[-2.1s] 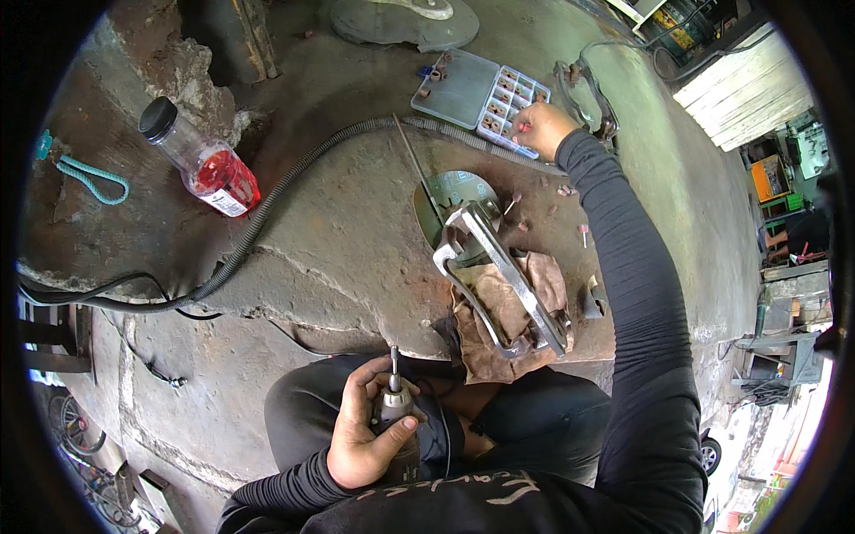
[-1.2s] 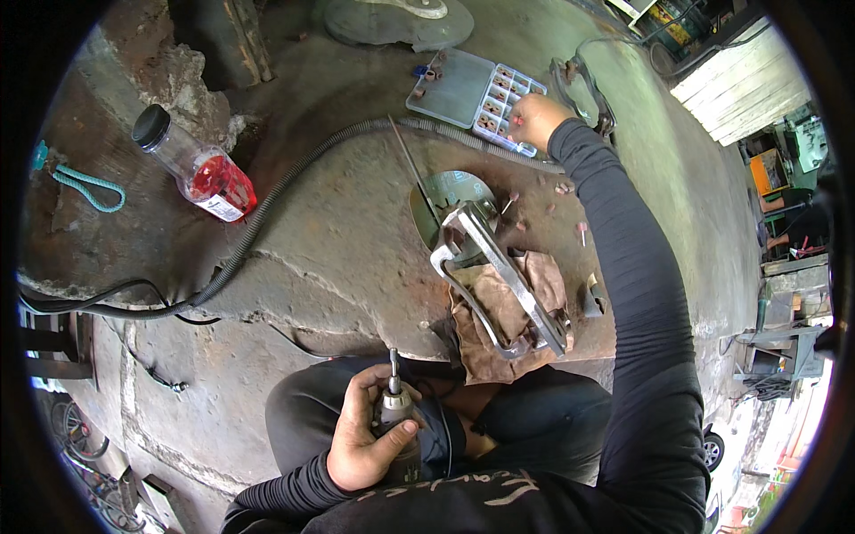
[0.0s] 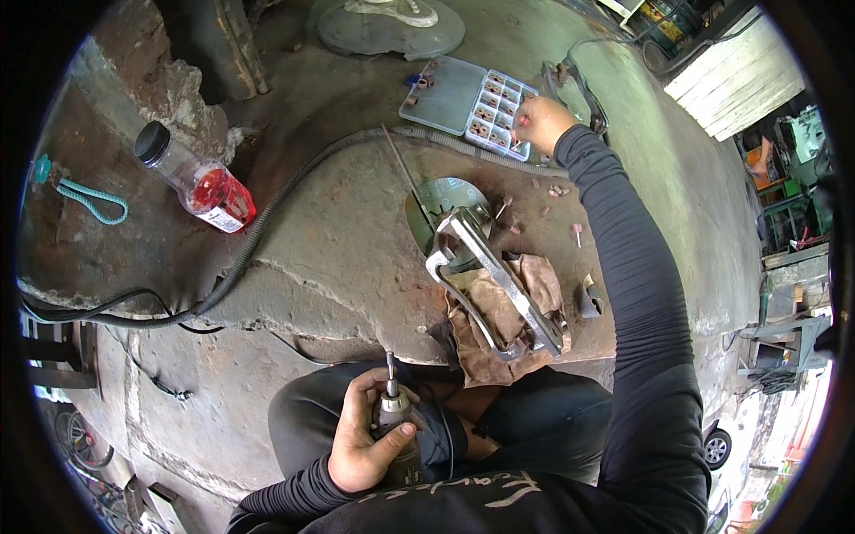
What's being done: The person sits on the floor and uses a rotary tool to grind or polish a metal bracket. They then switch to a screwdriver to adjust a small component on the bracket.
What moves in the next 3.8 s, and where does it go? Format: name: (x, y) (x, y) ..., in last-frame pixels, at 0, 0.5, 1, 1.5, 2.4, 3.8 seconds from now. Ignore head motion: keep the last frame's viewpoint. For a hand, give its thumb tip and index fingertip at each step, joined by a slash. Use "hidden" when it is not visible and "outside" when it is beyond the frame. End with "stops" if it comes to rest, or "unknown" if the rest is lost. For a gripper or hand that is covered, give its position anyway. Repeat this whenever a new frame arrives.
grey rotary tool: (395, 429) (394, 430) (427, 473) outside outside outside
red-handled screwdriver: (524, 120) (509, 124) (611, 387) outside outside outside
small pink sanding drum: hidden hidden (549, 391) outside outside (518, 525)
left hand: (413, 427)/(389, 371) (411, 426)/(388, 369) (447, 465)/(426, 410) outside outside (461, 524)/(499, 527)
right hand: (512, 135)/(517, 126) (502, 132)/(513, 128) (563, 393)/(554, 385) outside outside (516, 525)/(523, 527)

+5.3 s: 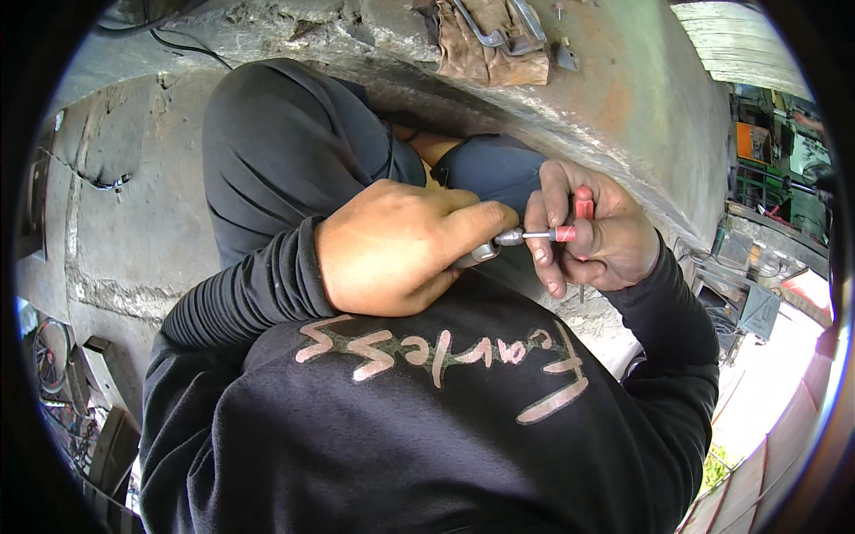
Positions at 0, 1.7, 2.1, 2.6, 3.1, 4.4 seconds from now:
grey rotary tool: (473, 254) (398, 172) (397, 168) (400, 167) (396, 162) (487, 267)
red-handled screwdriver: (583, 222) (449, 229) (445, 218) (445, 218) (439, 210) (740, 207)
small pink sanding drum: (565, 234) (415, 58) (415, 55) (415, 55) (412, 53) (550, 217)
left hand: (446, 257)/(498, 214) (421, 90)/(418, 89) (419, 89)/(415, 92) (418, 92)/(416, 88) (417, 86)/(413, 83) (473, 256)/(592, 210)
right hand: (585, 221)/(562, 219) (405, 258)/(414, 164) (400, 256)/(407, 163) (404, 261)/(402, 171) (401, 251)/(402, 162) (765, 218)/(810, 184)

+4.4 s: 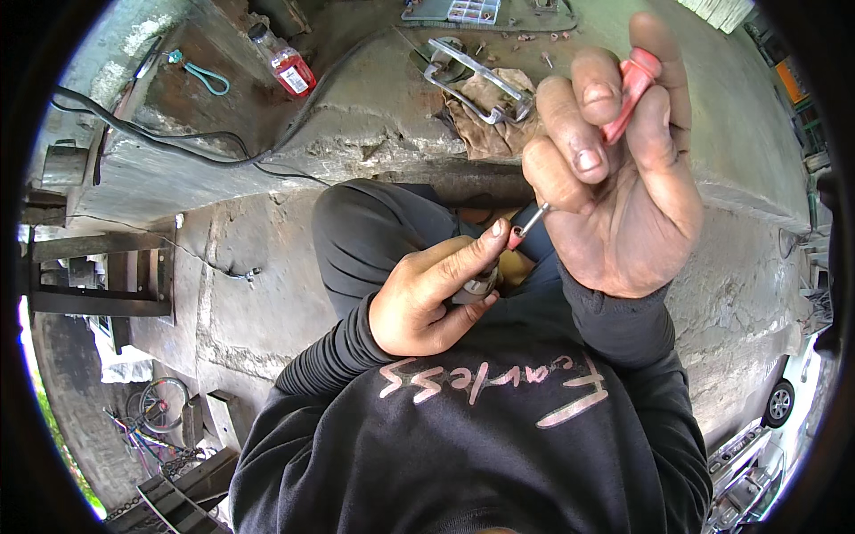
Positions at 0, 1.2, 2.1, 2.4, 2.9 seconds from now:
red-handled screwdriver: (611, 133) (598, 117) (588, 110) (567, 162) (586, 161)
right hand: (668, 118)/(651, 34) (625, 101)/(593, 31) (615, 104)/(561, 54) (629, 104)/(571, 57) (638, 157)/(589, 89)

